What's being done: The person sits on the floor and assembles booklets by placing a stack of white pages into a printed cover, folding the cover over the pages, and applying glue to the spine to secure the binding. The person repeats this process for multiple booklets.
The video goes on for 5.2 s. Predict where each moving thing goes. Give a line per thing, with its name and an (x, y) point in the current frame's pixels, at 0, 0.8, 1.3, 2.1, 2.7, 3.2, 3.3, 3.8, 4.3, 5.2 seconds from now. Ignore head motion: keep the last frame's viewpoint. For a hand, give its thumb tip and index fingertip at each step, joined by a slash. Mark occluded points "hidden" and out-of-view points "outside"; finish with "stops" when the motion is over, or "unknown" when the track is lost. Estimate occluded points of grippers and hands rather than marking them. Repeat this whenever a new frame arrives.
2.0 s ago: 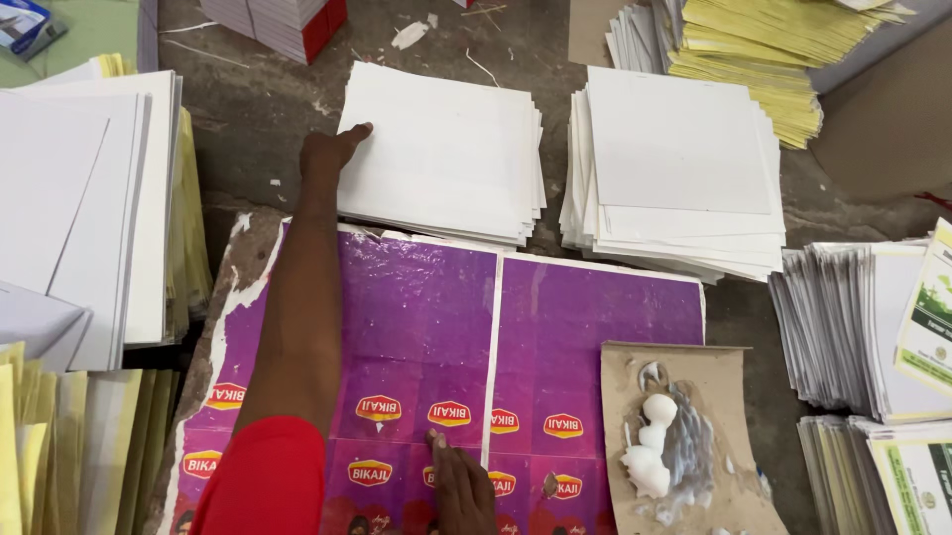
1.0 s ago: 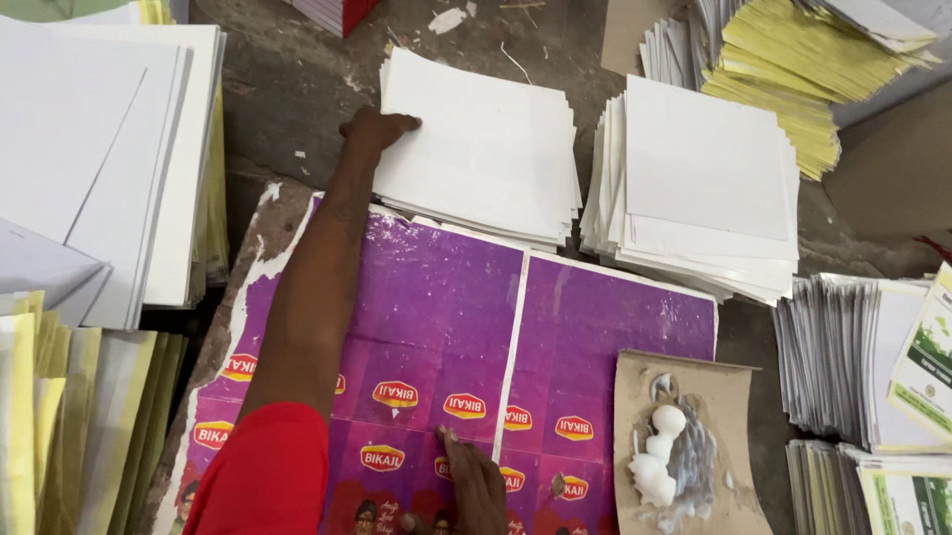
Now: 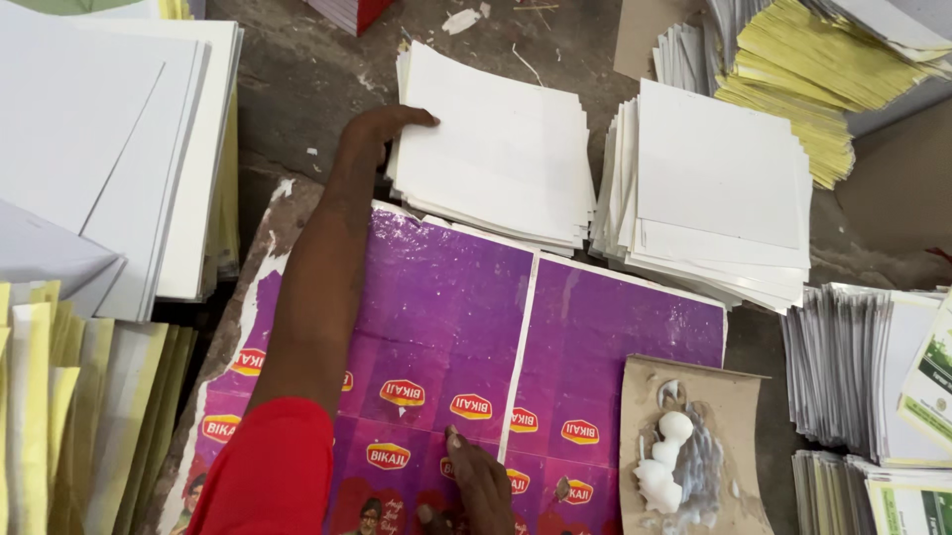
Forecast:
thick stack of white pages with printed covers: (492, 144) (527, 65) (416, 427) outside outside outside outside outside outside outside
left hand: (434, 123)/(419, 127) (524, 28)/(490, 30) (184, 489)/(222, 352) outside outside outside outside outside outside outside
right hand: (421, 497)/(454, 440) (422, 505)/(444, 442) outside/(477, 489) outside outside outside outside outside outside outside

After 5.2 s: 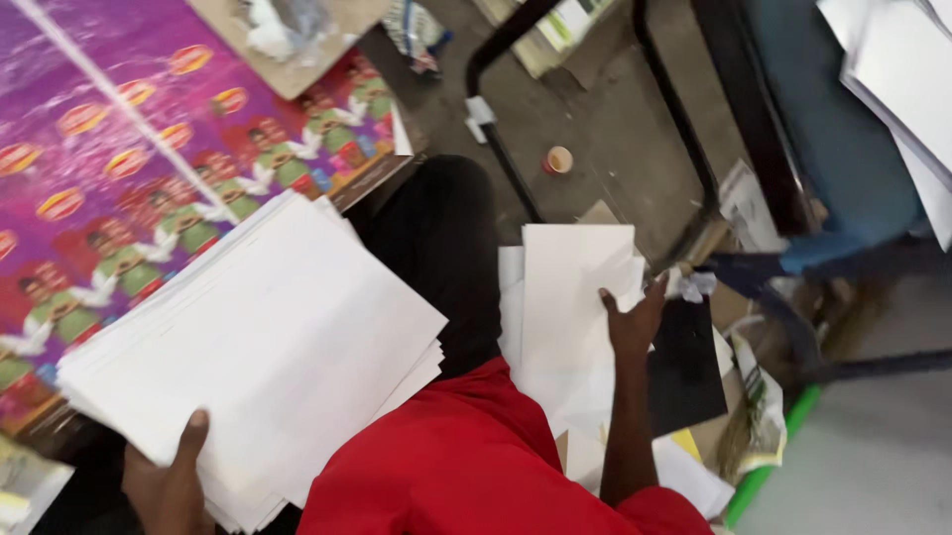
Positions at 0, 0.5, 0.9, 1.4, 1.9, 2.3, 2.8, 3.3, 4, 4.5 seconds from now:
thick stack of white pages with printed covers: (260, 357) (257, 361) (281, 361) (264, 383) (285, 375) (276, 382) (289, 376) (279, 364) (289, 445) (296, 404)
thin white stapled booklet: (577, 297) (571, 292) (583, 281) (251, 532) outside (133, 508) (197, 481) (187, 456) hidden hidden
left hand: (206, 414)/(164, 408) (199, 417)/(161, 409) (201, 419)/(166, 415) (201, 431)/(157, 424) (200, 428)/(145, 426) (137, 449)/(165, 420) (233, 448)/(116, 467) (209, 428)/(155, 426) outside outside
right hand: (595, 292)/(669, 270) (594, 291)/(647, 265) (645, 251)/(657, 214) (448, 249)/(412, 231) (222, 329)/(141, 287) (328, 253)/(347, 184) (359, 298)/(373, 229) (342, 292)/(362, 222) (499, 282)/(500, 245) (501, 237)/(496, 204)

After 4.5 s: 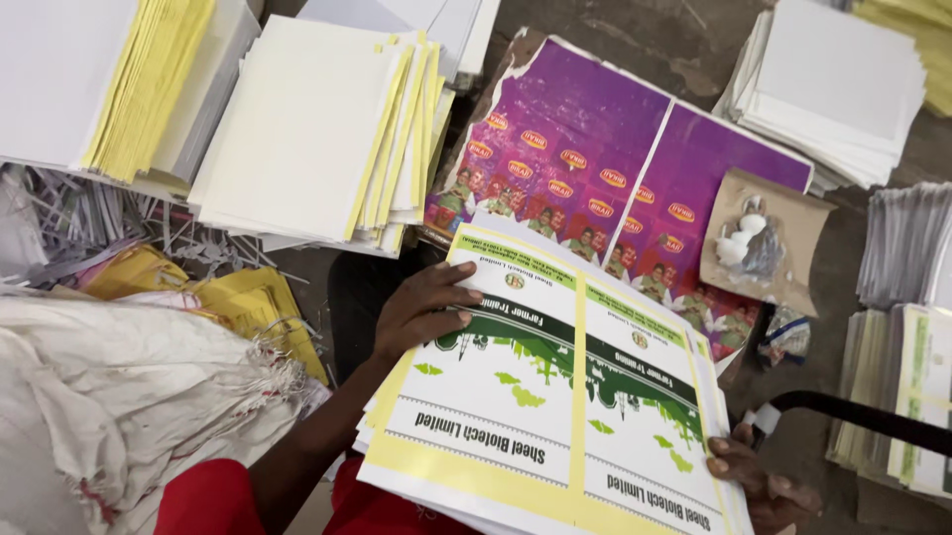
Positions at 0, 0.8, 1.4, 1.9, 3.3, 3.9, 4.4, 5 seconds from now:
thick stack of white pages with printed covers: (558, 389) (532, 370) (620, 232) (614, 192) (611, 205) (632, 198) (641, 178) (613, 198)
thin white stapled booklet: hidden (538, 361) (602, 279) (596, 227) (593, 253) (602, 258) (611, 225) (595, 237)
left hand: (469, 332)/(462, 322) (488, 332)/(475, 301) (519, 245)/(512, 188) (543, 177)/(529, 128) (527, 210)/(520, 131) (529, 216)/(518, 159) (543, 180)/(538, 161) (537, 180)/(528, 159)
right hand: (747, 497)/(774, 477) (609, 387)/(662, 371) (683, 312)/(746, 283) (673, 250)/(704, 211) (672, 280)/(772, 222) (683, 278)/(760, 241) (698, 244)/(753, 225) (681, 252)/(712, 231)

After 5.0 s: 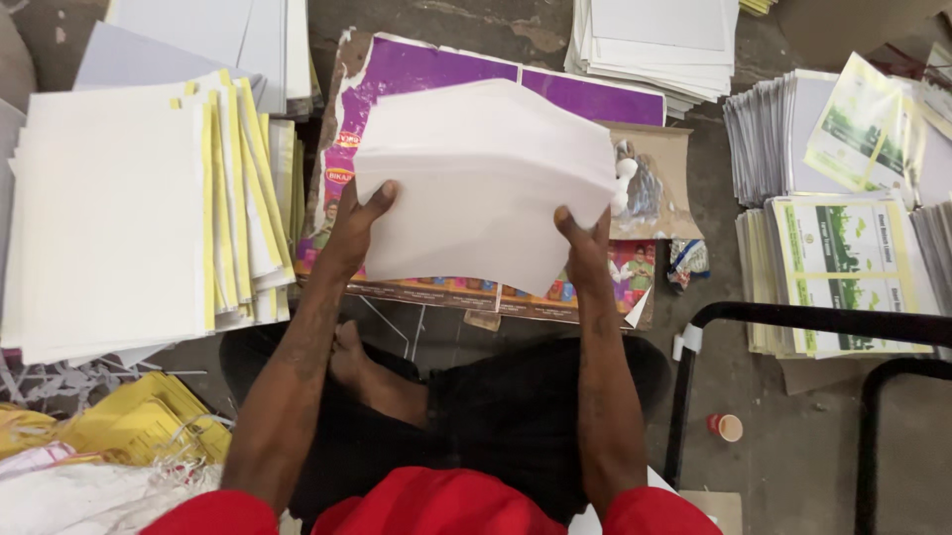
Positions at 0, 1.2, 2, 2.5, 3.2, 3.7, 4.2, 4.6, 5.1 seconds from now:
thick stack of white pages with printed covers: (483, 181) (489, 199) (486, 203) (485, 189) (483, 182) (487, 182) (490, 187) (491, 192) (491, 163)
thin white stapled booklet: (479, 226) (485, 246) (480, 247) (477, 230) (472, 224) (480, 226) (485, 229) (482, 232) (485, 203)
left hand: (396, 188)/(386, 164) (409, 233)/(388, 194) (413, 234)/(400, 206) (417, 213)/(389, 169) (412, 216)/(387, 174) (408, 223)/(382, 175) (407, 233)/(380, 187) (408, 233)/(379, 191) (402, 212)/(377, 166)
right hand: (563, 218)/(589, 184) (540, 252)/(568, 213) (540, 253)/(561, 223) (528, 230)/(577, 190) (530, 233)/(577, 190) (534, 232)/(573, 193) (524, 241)/(556, 202) (529, 243)/(559, 207) (526, 225)/(553, 188)

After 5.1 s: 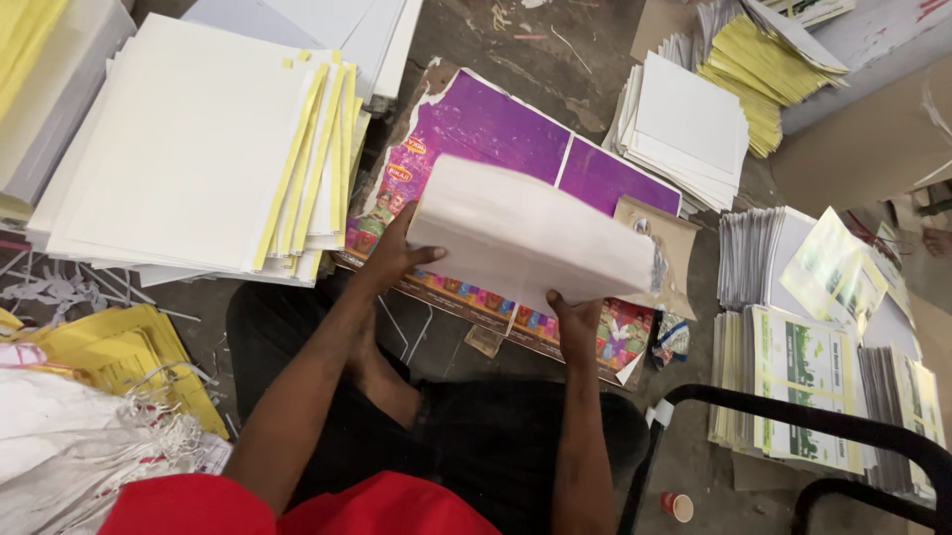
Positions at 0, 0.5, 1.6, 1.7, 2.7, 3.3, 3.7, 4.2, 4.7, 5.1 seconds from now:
thick stack of white pages with printed covers: (531, 232) (540, 215) (526, 238) (526, 238) (527, 238) (531, 237) (529, 245) (523, 247) (517, 253) (512, 252)
thin white stapled booklet: (516, 265) (526, 246) (509, 270) (509, 270) (511, 269) (518, 281) (518, 283) (513, 280) stops
left hand: (445, 252)/(431, 207) (455, 247)/(435, 203) (450, 265)/(435, 225) (451, 267)/(435, 225) (448, 266)/(430, 230) (494, 275)/(549, 153) (487, 249)/(511, 194) (504, 269)/(508, 197) (501, 266)/(502, 211) (502, 268)/(499, 214)
right hand: (545, 293)/(574, 268) (553, 292)/(599, 264) (554, 301)/(575, 281) (555, 302)/(579, 281) (553, 295)/(608, 274) (548, 296)/(608, 276) (547, 295)/(604, 276) (547, 298)/(604, 277) (543, 307)/(588, 287) (532, 311)/(578, 283)

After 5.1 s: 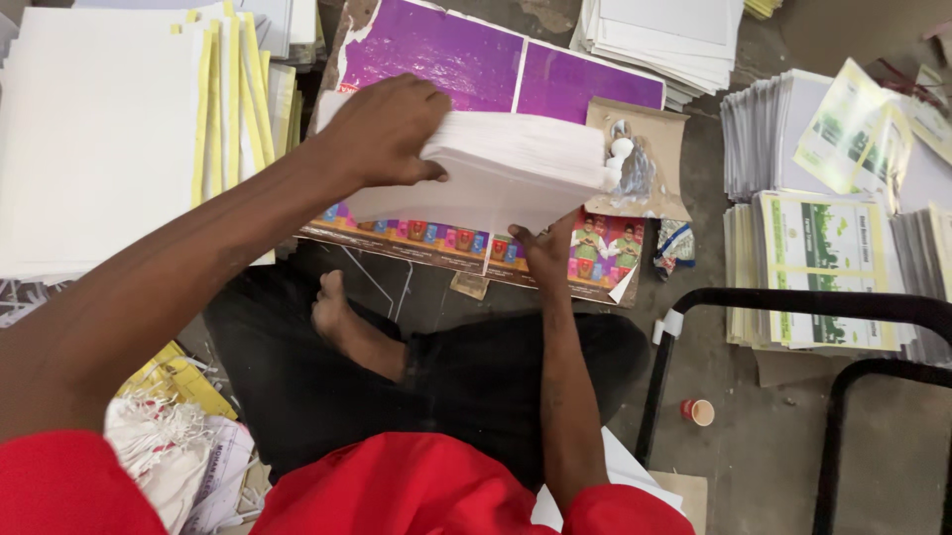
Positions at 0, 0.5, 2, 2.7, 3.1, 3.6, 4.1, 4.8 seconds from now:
thick stack of white pages with printed covers: (464, 163) (433, 233) (421, 258) (423, 261) (453, 257) (463, 369) (452, 265) (432, 287)
thin white stapled booklet: (464, 198) (442, 237) (433, 249) (432, 262) (462, 265) (462, 267) (462, 269) (441, 289)
left hand: (446, 184)/(429, 122) (382, 249)/(372, 245) (380, 239)/(379, 250) (381, 257)/(378, 258) (374, 297)/(348, 251) (363, 359)/(344, 347) (382, 283)/(359, 256) (390, 292)/(368, 278)
right hand: (506, 225)/(552, 185) (505, 175)/(530, 96) (490, 288)/(527, 263) (475, 305)/(523, 261) (495, 331)/(562, 288) (654, 403)/(660, 354) (500, 335)/(580, 285) (478, 300)/(532, 272)

